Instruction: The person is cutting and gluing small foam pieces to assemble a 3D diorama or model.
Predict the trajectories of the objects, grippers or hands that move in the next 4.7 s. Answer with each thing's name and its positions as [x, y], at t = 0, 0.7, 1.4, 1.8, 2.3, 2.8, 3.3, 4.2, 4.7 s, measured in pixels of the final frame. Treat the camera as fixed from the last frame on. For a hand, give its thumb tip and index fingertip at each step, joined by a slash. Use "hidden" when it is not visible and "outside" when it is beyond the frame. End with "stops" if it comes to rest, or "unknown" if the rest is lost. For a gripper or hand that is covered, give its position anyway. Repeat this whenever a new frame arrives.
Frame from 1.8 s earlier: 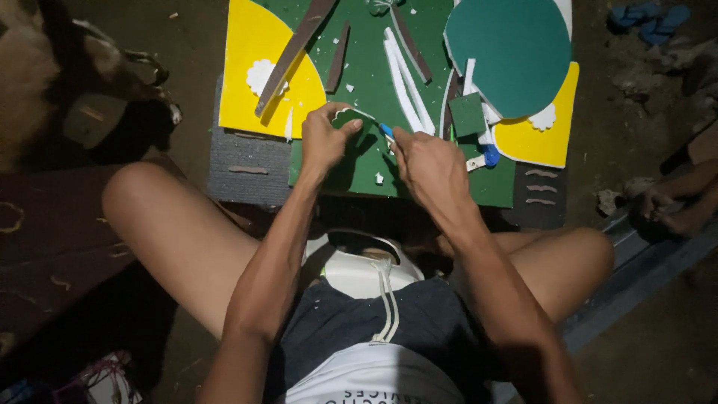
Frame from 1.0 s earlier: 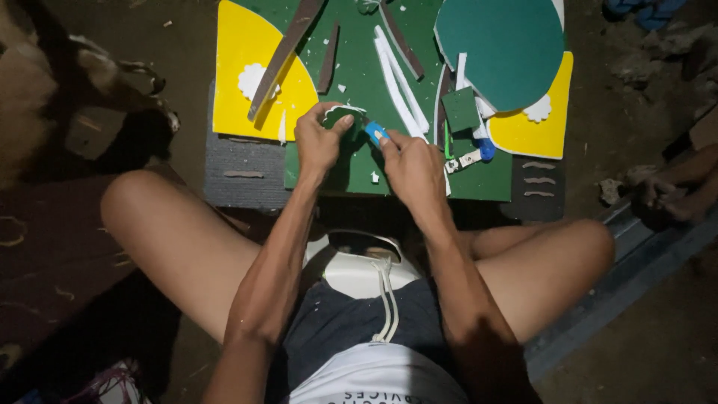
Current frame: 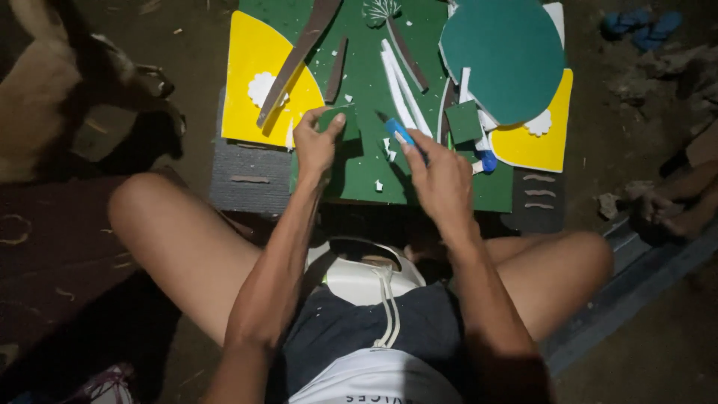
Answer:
blue utility knife: [401, 134] [385, 140] [379, 143] [395, 136] [385, 135] [383, 136] [384, 134] [383, 135] [399, 135]
left hand: [343, 119]/[333, 112] [346, 123]/[337, 112] [339, 121]/[328, 110] [345, 122]/[334, 112] [347, 122]/[339, 113] [347, 124]/[339, 115] [351, 133]/[344, 120] [353, 129]/[344, 118] [349, 125]/[341, 116]
right hand: [411, 150]/[409, 134] [392, 159]/[390, 144] [388, 160]/[389, 155] [403, 151]/[402, 134] [392, 150]/[391, 139] [389, 150]/[391, 147] [395, 140]/[397, 143] [389, 142]/[386, 142] [408, 154]/[407, 135]

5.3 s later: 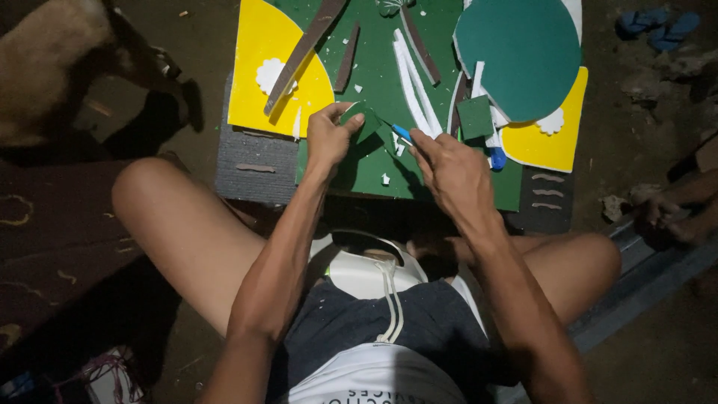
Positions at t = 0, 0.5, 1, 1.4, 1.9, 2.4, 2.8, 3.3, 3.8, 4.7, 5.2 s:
blue utility knife: [404, 135] [404, 133] [399, 130] [393, 128] [406, 116] [399, 121] [397, 119] [397, 116] [395, 121] [406, 130] [405, 131]
left hand: [360, 119]/[354, 107] [359, 119]/[353, 107] [362, 121]/[356, 108] [366, 125]/[360, 112] [361, 121]/[352, 108] [363, 124]/[356, 111] [364, 123]/[356, 110] [372, 130]/[361, 114] [369, 128]/[362, 115] [364, 123]/[359, 112] [363, 125]/[359, 115]
right hand: [414, 152]/[411, 137] [414, 151]/[411, 139] [416, 148]/[409, 137] [410, 143]/[405, 137] [421, 132]/[412, 121] [420, 129]/[415, 128] [421, 131]/[421, 137] [412, 131]/[412, 128] [406, 137]/[411, 139] [417, 148]/[412, 131] [418, 148]/[413, 135]

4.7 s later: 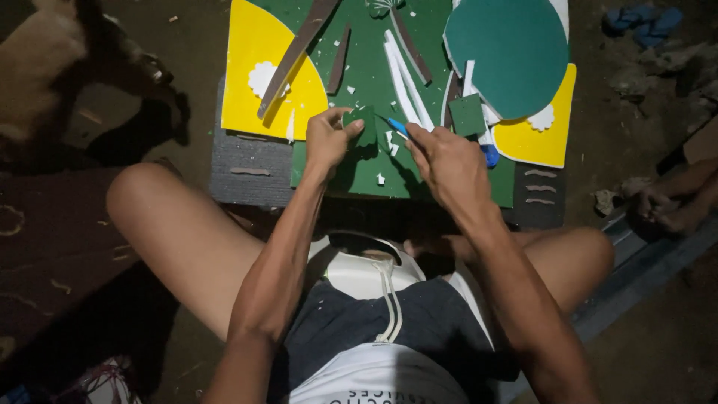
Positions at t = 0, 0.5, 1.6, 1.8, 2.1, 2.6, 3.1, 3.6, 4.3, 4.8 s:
blue utility knife: [401, 129] [399, 130] [407, 113] [399, 120] [397, 120] [394, 122] [394, 125] [399, 130] [404, 130] [399, 127]
right hand: [412, 146]/[406, 130] [413, 146]/[408, 134] [418, 130]/[414, 118] [413, 136]/[408, 123] [414, 135]/[408, 124] [413, 138]/[403, 130] [402, 138]/[407, 138] [409, 142]/[408, 142] [419, 142]/[412, 129] [420, 144]/[410, 133]

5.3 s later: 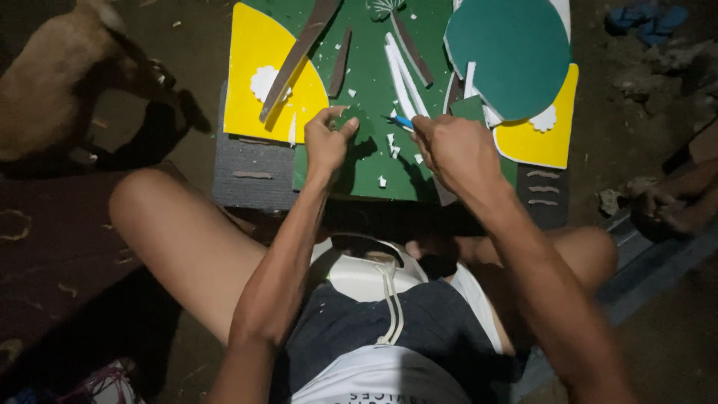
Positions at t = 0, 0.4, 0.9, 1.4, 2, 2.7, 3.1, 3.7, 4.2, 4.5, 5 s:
blue utility knife: [405, 122] [395, 125] [392, 126] [393, 131] [395, 131] [402, 131] [400, 133] [388, 129] stops
right hand: [423, 140]/[420, 130] [411, 134]/[404, 129] [412, 141]/[412, 140] [405, 146]/[407, 146] [404, 142]/[406, 143] [418, 144]/[408, 132] [418, 146]/[409, 135] [404, 140]/[411, 149] [397, 139]/[400, 145] [393, 142]/[402, 152] [394, 138]/[391, 146]

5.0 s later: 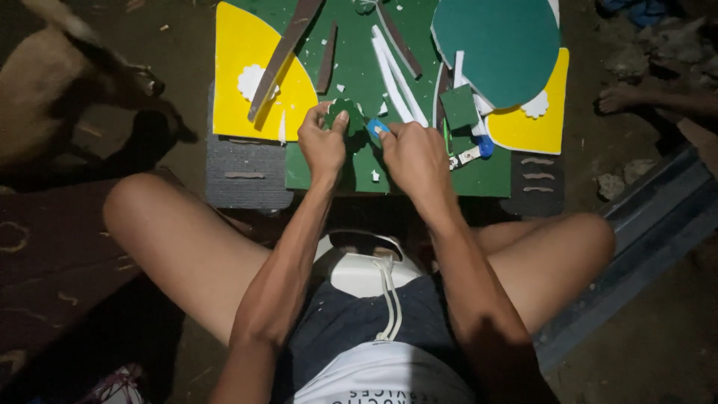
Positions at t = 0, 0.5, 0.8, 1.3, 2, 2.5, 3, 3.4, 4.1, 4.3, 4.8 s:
blue utility knife: [378, 130] [388, 133] [415, 120] [407, 101] [435, 106] [416, 113] [418, 112] [416, 102] [401, 126] [387, 133] [393, 127]
small green foam piece: [344, 117] [341, 114] [343, 119] [370, 121] [370, 128] [381, 125] [371, 120] [378, 123] [343, 110] [343, 111] [340, 116]
left hand: [342, 116]/[331, 105] [339, 111]/[325, 103] [345, 110]/[326, 99] [364, 124]/[351, 122] [360, 127]/[351, 121] [340, 106]/[349, 114] [362, 130]/[349, 122] [361, 126]/[357, 125] [345, 118]/[335, 95] [344, 119]/[329, 98] [341, 116]/[331, 104]
right hand: [386, 135]/[385, 144] [394, 143]/[393, 142] [419, 139]/[424, 130] [386, 124]/[398, 118] [413, 126]/[422, 124] [391, 133]/[403, 129] [395, 130]/[404, 127] [395, 125]/[406, 117] [406, 144]/[407, 124] [396, 151]/[392, 129] [398, 143]/[395, 121]

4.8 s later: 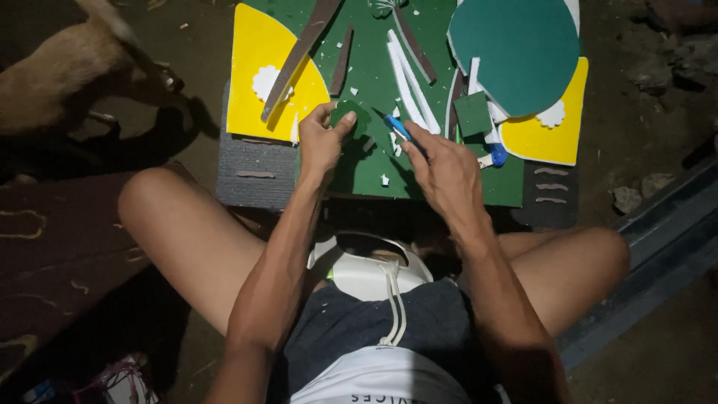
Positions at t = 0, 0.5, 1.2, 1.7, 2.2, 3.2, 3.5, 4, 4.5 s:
blue utility knife: [402, 130] [400, 129] [394, 127] [384, 120] [382, 117] [384, 120] [386, 125] [390, 126] [384, 122]
right hand: [406, 147]/[405, 125] [407, 148]/[403, 127] [402, 145]/[398, 125] [395, 139]/[387, 121] [398, 134]/[386, 122] [393, 133]/[405, 145] [392, 140]/[388, 129] [398, 136]/[396, 126] [392, 137]/[386, 122]

